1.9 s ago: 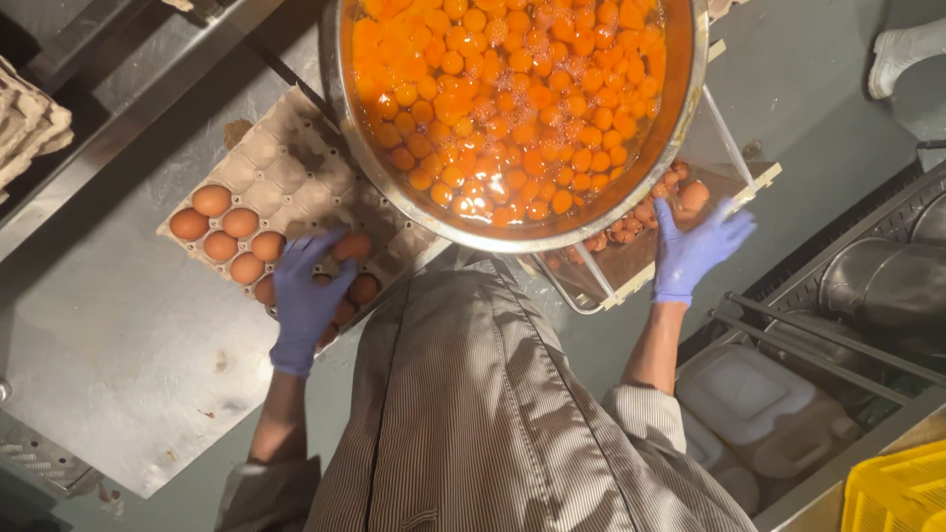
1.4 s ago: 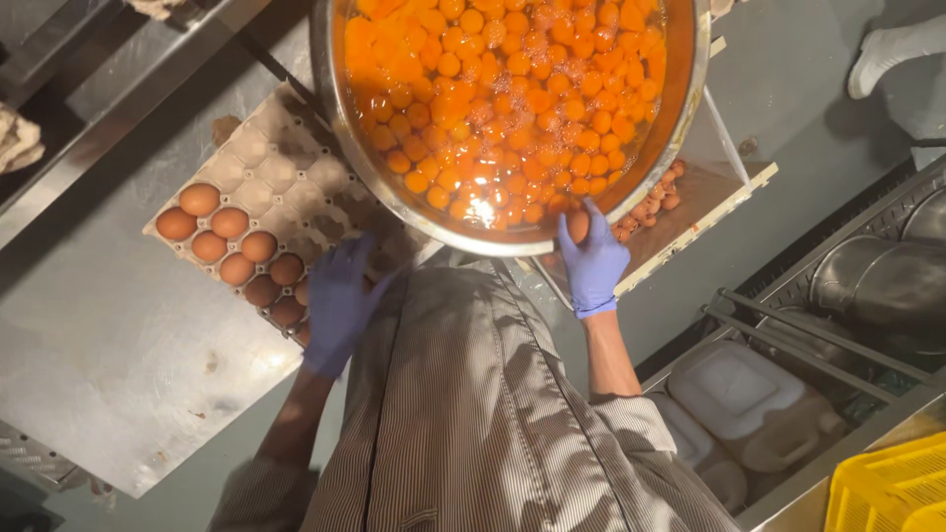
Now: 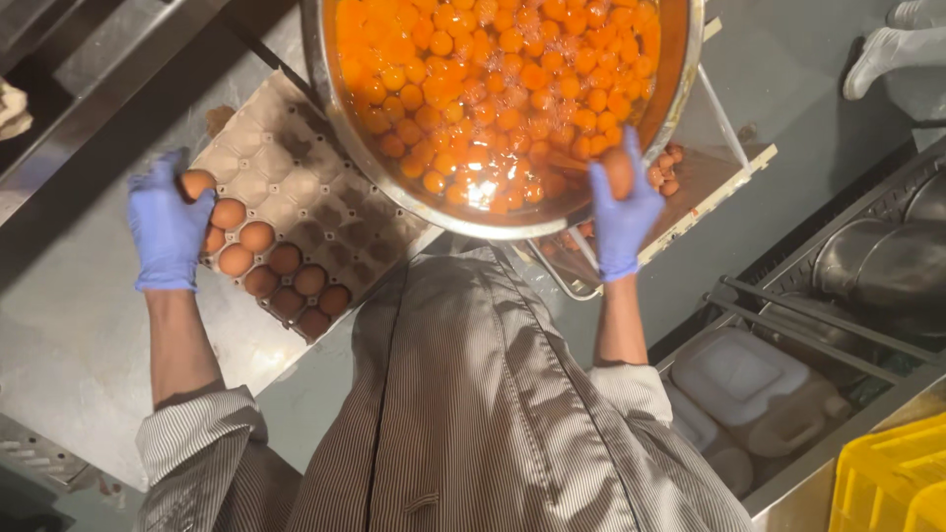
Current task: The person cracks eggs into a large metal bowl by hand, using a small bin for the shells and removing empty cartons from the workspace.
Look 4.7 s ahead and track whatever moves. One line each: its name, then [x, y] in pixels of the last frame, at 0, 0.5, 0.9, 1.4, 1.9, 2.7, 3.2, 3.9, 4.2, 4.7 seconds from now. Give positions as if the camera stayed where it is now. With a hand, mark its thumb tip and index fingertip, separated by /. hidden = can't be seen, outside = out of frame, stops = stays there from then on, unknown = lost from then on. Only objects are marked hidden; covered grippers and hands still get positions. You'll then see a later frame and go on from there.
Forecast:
brown egg: [197, 183] [597, 218] [577, 148] [624, 160] [647, 164] [648, 167] [704, 190] hidden hidden hidden
brown egg: [228, 213] [228, 213] [225, 210] [232, 191] [309, 149] [437, 182] [440, 199] [580, 186] [672, 194] hidden
brown egg: [257, 235] [257, 235] [257, 235] [257, 235] [257, 235] [257, 235] [257, 235] [252, 236] [260, 232] [586, 226]
left hand: [212, 193]/[183, 157] [426, 198]/[411, 149] [238, 242]/[224, 214] [245, 206]/[226, 187] [313, 168]/[300, 133] [423, 205]/[412, 146] [439, 220]/[423, 164] [265, 241]/[237, 202] [273, 239]/[242, 201] [392, 227]/[359, 188]
right hand: [595, 169]/[634, 134] [560, 204]/[587, 184] [543, 147]/[593, 109] [610, 141]/[624, 124] [612, 151]/[655, 114] [623, 174]/[636, 153] [708, 198]/[757, 187] [564, 177]/[597, 150] [644, 176]/[699, 147] [559, 212]/[586, 198]

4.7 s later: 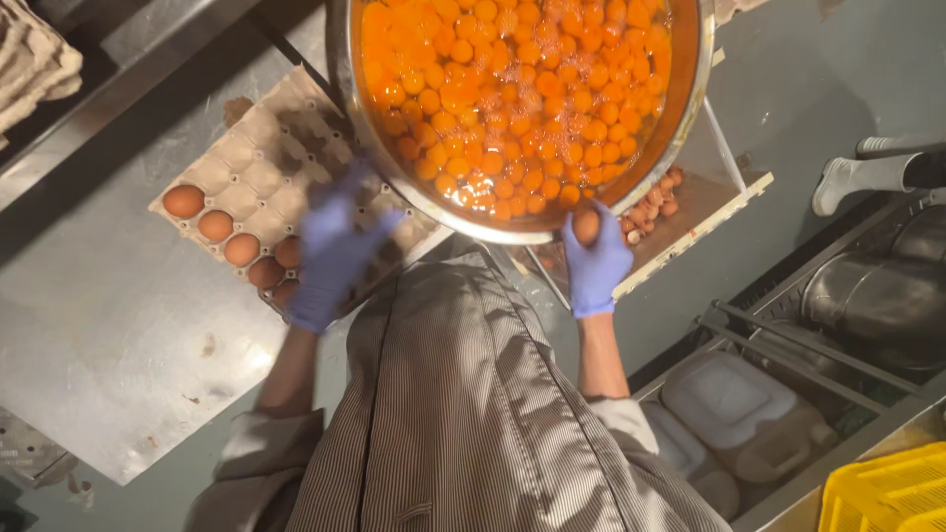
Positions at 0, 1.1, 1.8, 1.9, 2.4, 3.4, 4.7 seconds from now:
brown egg: [587, 225] [685, 198] hidden hidden hidden hidden hidden
brown egg: [290, 253] [334, 194] [585, 189] [585, 179] hidden hidden hidden
brown egg: [313, 272] [313, 272] [313, 272] [318, 276] [444, 220] [674, 193] hidden
brown egg: [339, 294] [339, 294] [339, 294] [339, 294] [344, 280] [357, 242] hidden
brown egg: [183, 201] [183, 201] [183, 201] [183, 201] [183, 201] [183, 201] [536, 222]
left hand: [394, 223]/[362, 183] [344, 213]/[324, 169] [338, 274]/[330, 235] [328, 294]/[331, 259] [450, 238]/[440, 207] [370, 258]/[343, 219] [519, 252]/[515, 174]
right hand: [559, 212]/[586, 197] [654, 184]/[711, 157] [570, 177]/[596, 159] [571, 164]/[598, 144] [538, 237]/[605, 191] [643, 195]/[700, 174] [518, 235]/[563, 188]

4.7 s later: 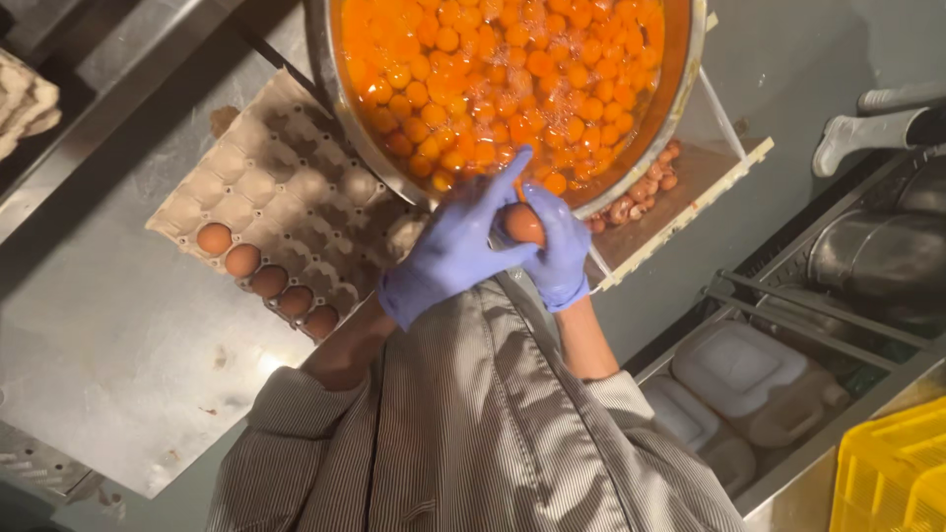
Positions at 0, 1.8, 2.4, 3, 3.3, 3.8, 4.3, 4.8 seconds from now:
brown egg: [242, 259] hidden [516, 220] [572, 159] [590, 126] hidden hidden hidden
brown egg: [269, 279] [269, 279] [269, 279] [275, 278] [274, 280] [489, 224] [573, 165] hidden
brown egg: [296, 301] [296, 301] [296, 301] [296, 301] [296, 301] [296, 301] [295, 303] [465, 237]
left hand: [509, 252]/[500, 175] [292, 231]/[262, 237] [512, 243]/[496, 182] [283, 294]/[271, 272] [279, 292]/[266, 270] [482, 248]/[467, 197] [299, 320]/[289, 286] [474, 255]/[452, 213]
right hand: [510, 234]/[551, 186] [535, 142]/[580, 103] [494, 246]/[528, 197] [544, 152]/[576, 131] [573, 121]/[605, 87] [499, 267]/[546, 196] [561, 156]/[585, 129] [471, 261]/[501, 197]

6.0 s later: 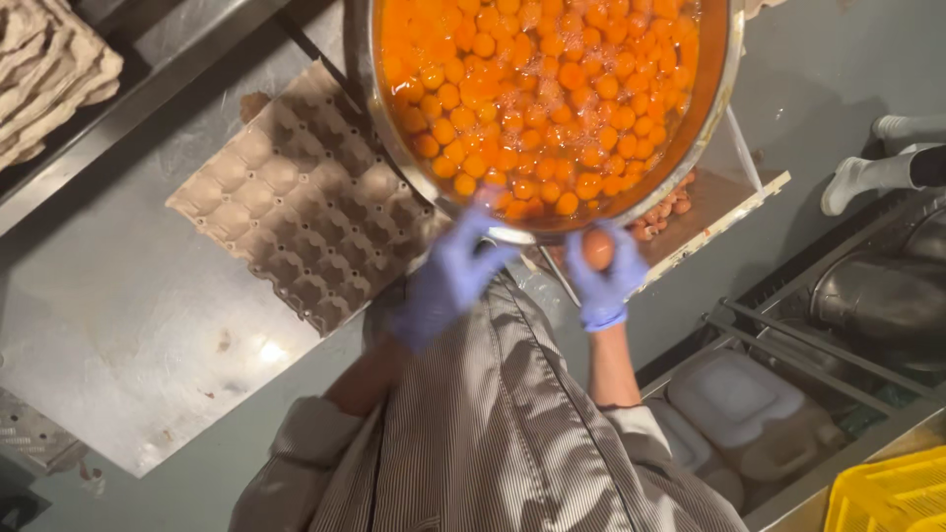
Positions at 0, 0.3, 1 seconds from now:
cardboard egg tray: [313, 198] [319, 199] [276, 223]
brown egg: [597, 247] [620, 194] hidden
left hand: [513, 253]/[504, 213] [305, 277]/[238, 273] [224, 320]/[215, 287]
right hand: [573, 229]/[600, 220] [603, 184]/[626, 163] [696, 216]/[776, 221]

